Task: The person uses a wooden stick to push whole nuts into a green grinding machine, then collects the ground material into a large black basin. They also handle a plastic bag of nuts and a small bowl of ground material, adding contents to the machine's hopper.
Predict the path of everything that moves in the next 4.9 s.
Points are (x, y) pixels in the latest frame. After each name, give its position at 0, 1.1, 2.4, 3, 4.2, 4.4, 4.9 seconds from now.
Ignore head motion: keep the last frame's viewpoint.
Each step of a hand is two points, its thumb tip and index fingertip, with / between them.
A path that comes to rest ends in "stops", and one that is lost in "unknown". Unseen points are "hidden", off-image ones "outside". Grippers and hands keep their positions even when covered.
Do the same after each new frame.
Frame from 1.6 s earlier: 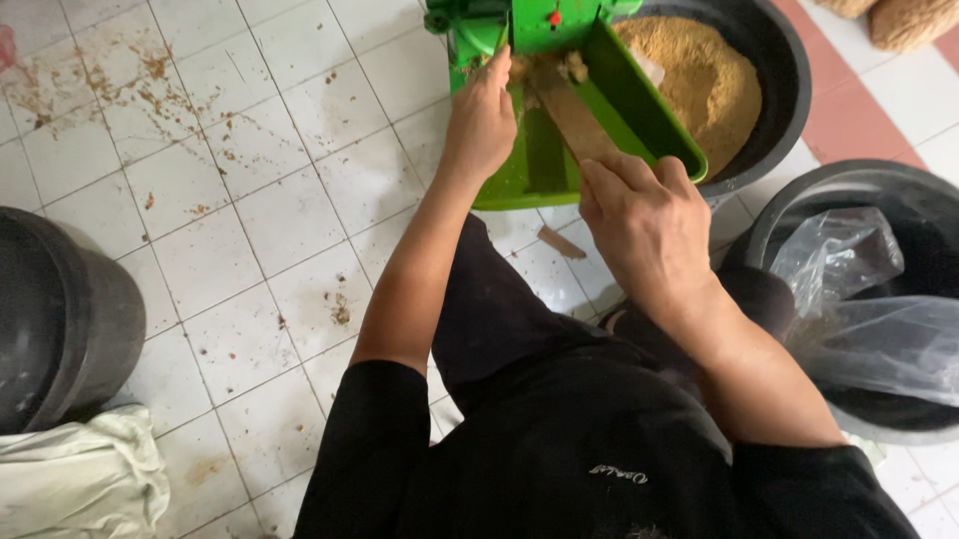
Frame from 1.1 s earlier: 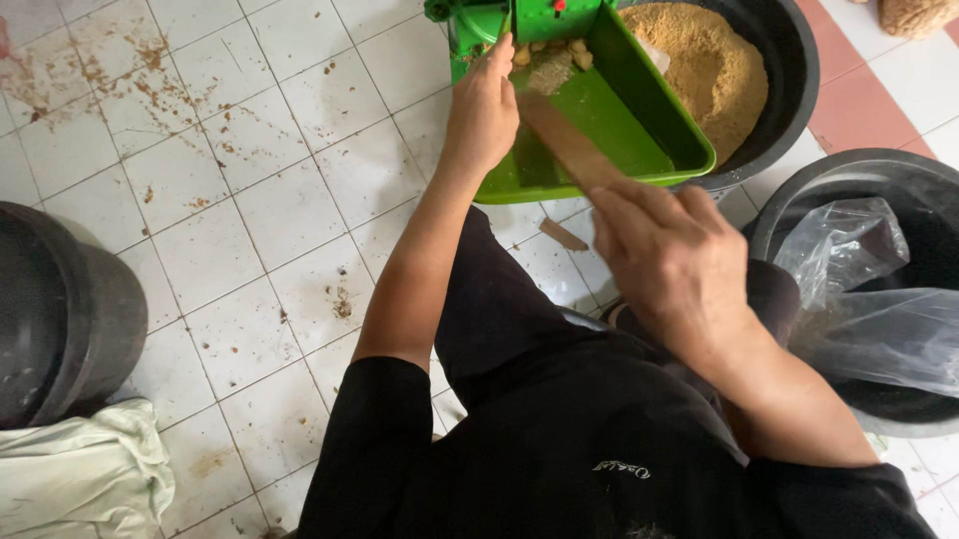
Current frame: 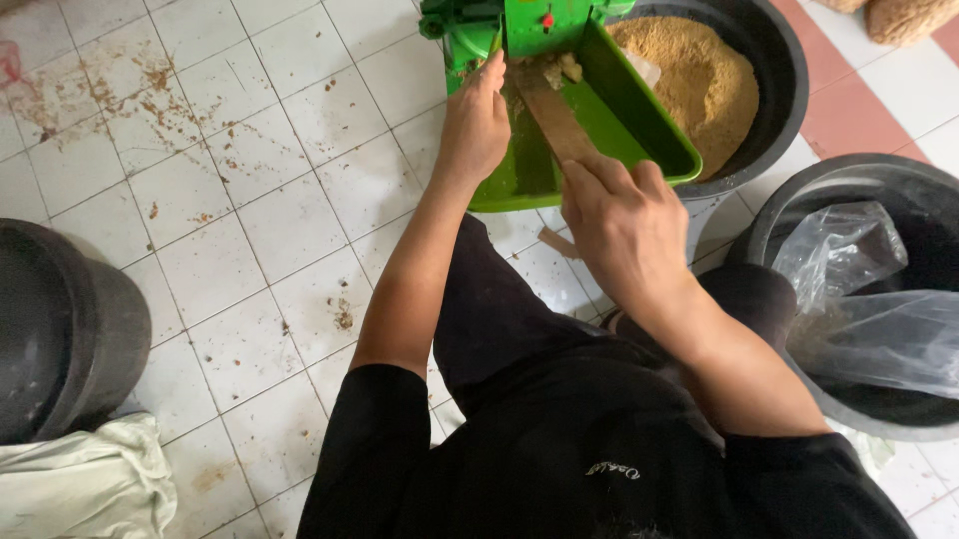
flat wooden stick: (563, 129) (605, 117) (565, 122) (603, 109) (676, 118) (679, 121) (689, 119)
left hand: (497, 91)/(499, 47) (505, 102)/(507, 60) (503, 86)/(504, 55) (509, 92)/(513, 64) (527, 71)/(524, 42) (536, 77)/(528, 34) (523, 84)/(515, 46)
right hand: (568, 178)/(567, 159) (628, 181)/(624, 160) (580, 180)/(576, 155) (625, 160)/(620, 133) (789, 147)/(779, 145) (787, 147)/(779, 146) (746, 166)/(749, 158)

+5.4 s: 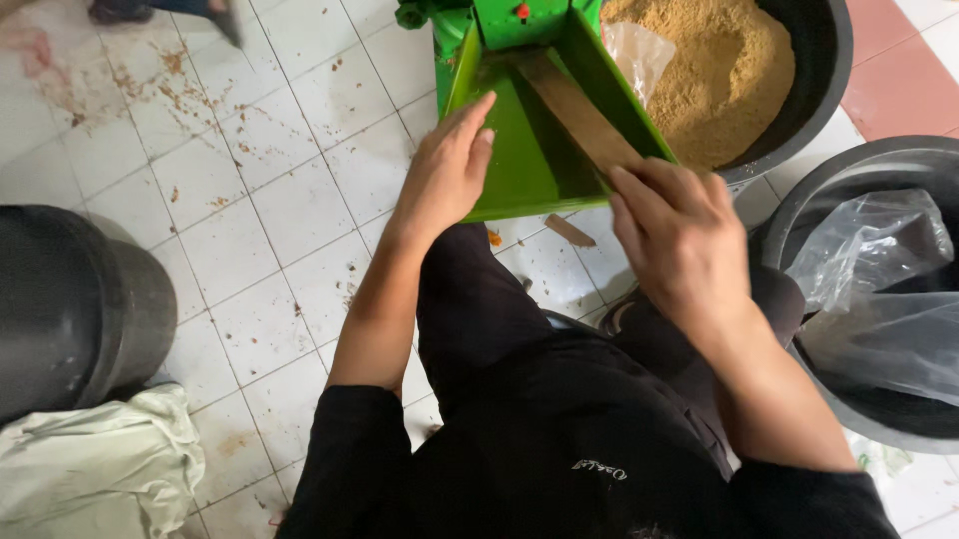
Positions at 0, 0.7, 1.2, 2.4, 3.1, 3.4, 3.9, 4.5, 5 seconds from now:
flat wooden stick: (584, 123) (561, 139) (541, 120) (879, 146) (756, 129) (714, 97) (613, 65) (664, 67) (665, 82)
left hand: (489, 132)/(490, 91) (492, 161)/(498, 139) (491, 163)/(498, 143) (504, 128)/(502, 123) (603, 153)/(577, 89) (592, 148)/(549, 95) (586, 159)/(558, 107) (605, 142)/(580, 98) (598, 150)/(580, 100)
right hand: (618, 200)/(618, 171) (607, 219)/(602, 190) (564, 183)/(558, 153) outside/(953, 240) (815, 151)/(801, 159) (783, 101)/(778, 110) (644, 66)/(640, 75) (702, 66)/(700, 72) (718, 77)/(717, 80)

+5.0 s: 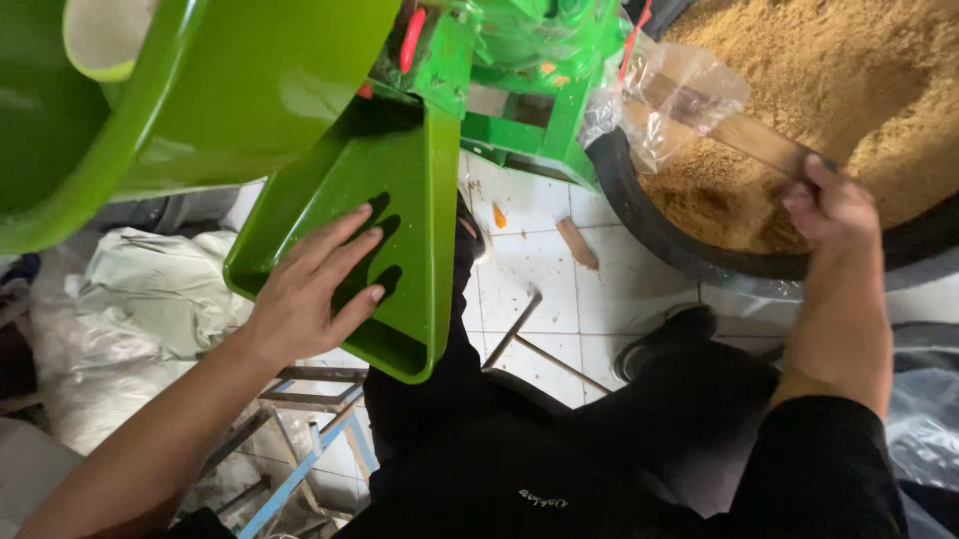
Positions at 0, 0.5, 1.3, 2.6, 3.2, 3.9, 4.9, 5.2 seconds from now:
flat wooden stick: (734, 130) (723, 119) (703, 101) (776, 157) (789, 166) (809, 176) (778, 237) (778, 237)
right hand: (809, 152)/(807, 154) (699, 108)/(694, 115) (731, 105)/(721, 91) (846, 179)/(844, 184) (855, 194)/(852, 203) (861, 202)/(874, 199) (603, 115)/(621, 108) (668, 112)/(683, 109)

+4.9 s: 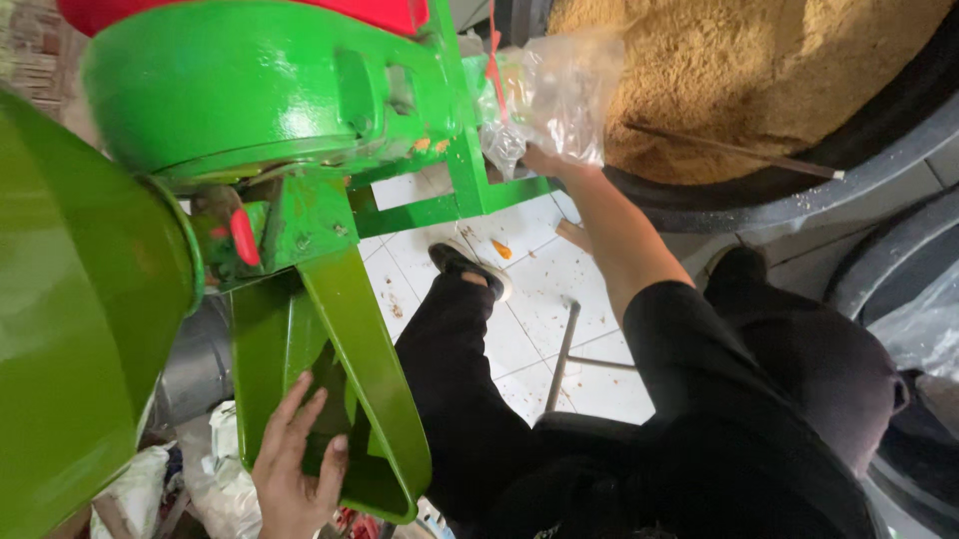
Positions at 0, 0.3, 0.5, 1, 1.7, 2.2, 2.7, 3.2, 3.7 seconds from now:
left hand: (339, 436)/(318, 395) (333, 438)/(312, 395) (335, 437)/(311, 396) (319, 445)/(282, 417) (337, 440)/(296, 408) (341, 443)/(303, 407) (331, 444)/(289, 410) (315, 441)/(283, 407) (351, 447)/(292, 432)
right hand: (522, 130)/(538, 111) (575, 96)/(592, 83) (597, 120)/(606, 111) (593, 133)/(603, 126) (576, 119)/(574, 110) (542, 115)/(533, 83) (528, 94)/(524, 79) (728, 106)/(705, 90) (860, 189)/(862, 146)

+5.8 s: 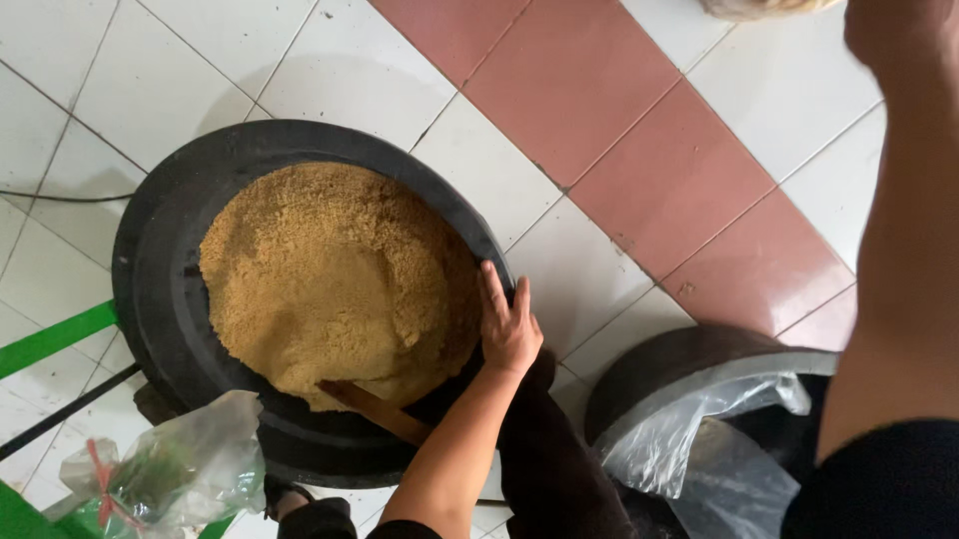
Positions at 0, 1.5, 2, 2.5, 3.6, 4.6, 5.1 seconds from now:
clear plastic bag of nuts: (770, 6) outside outside outside outside outside outside
left hand: (528, 312)/(523, 279) outside outside outside outside outside/(367, 524) outside
right hand: outside/(840, 18) outside outside outside outside outside outside

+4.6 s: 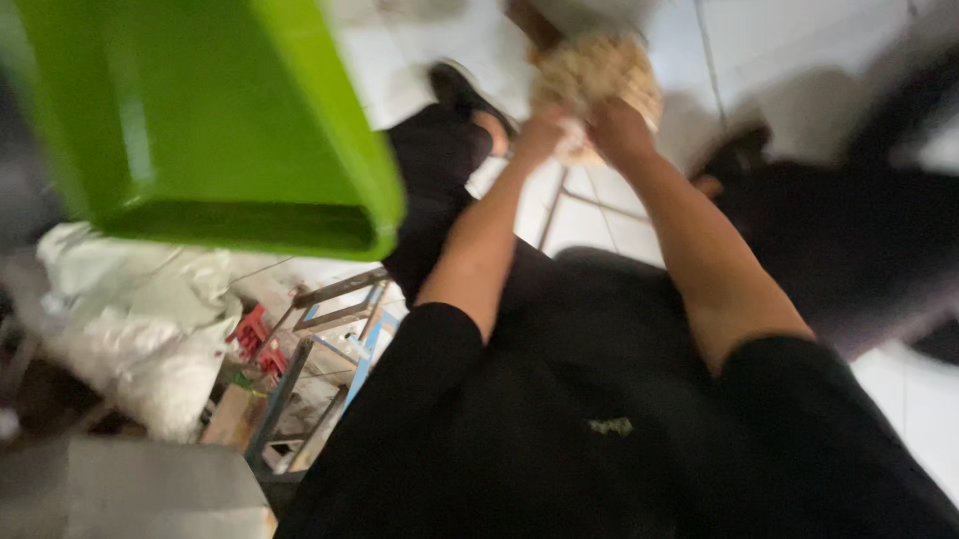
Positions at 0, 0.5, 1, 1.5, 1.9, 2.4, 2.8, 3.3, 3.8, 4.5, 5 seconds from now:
clear plastic bag of nuts: (596, 93) (577, 117) (579, 118) (576, 100) (588, 88) (589, 86) (590, 85) (588, 91) (585, 89) (592, 98) (580, 97)
left hand: (562, 124)/(572, 106) (554, 127)/(565, 103) (552, 129)/(569, 104) (567, 119)/(575, 99) (569, 108)/(569, 104) (558, 126)/(565, 112) (563, 125)/(567, 104) (555, 124)/(570, 113) (589, 137)/(582, 115) (565, 76)/(567, 70) (588, 135)/(566, 109)
right hand: (573, 118)/(580, 115) (559, 140)/(567, 130) (566, 123)/(572, 114) (564, 132)/(575, 99) (597, 172)/(605, 167) (577, 109)/(580, 108) (580, 113)/(587, 116) (581, 99)/(597, 101) (586, 75)/(592, 93) (624, 161)/(628, 156) unknown

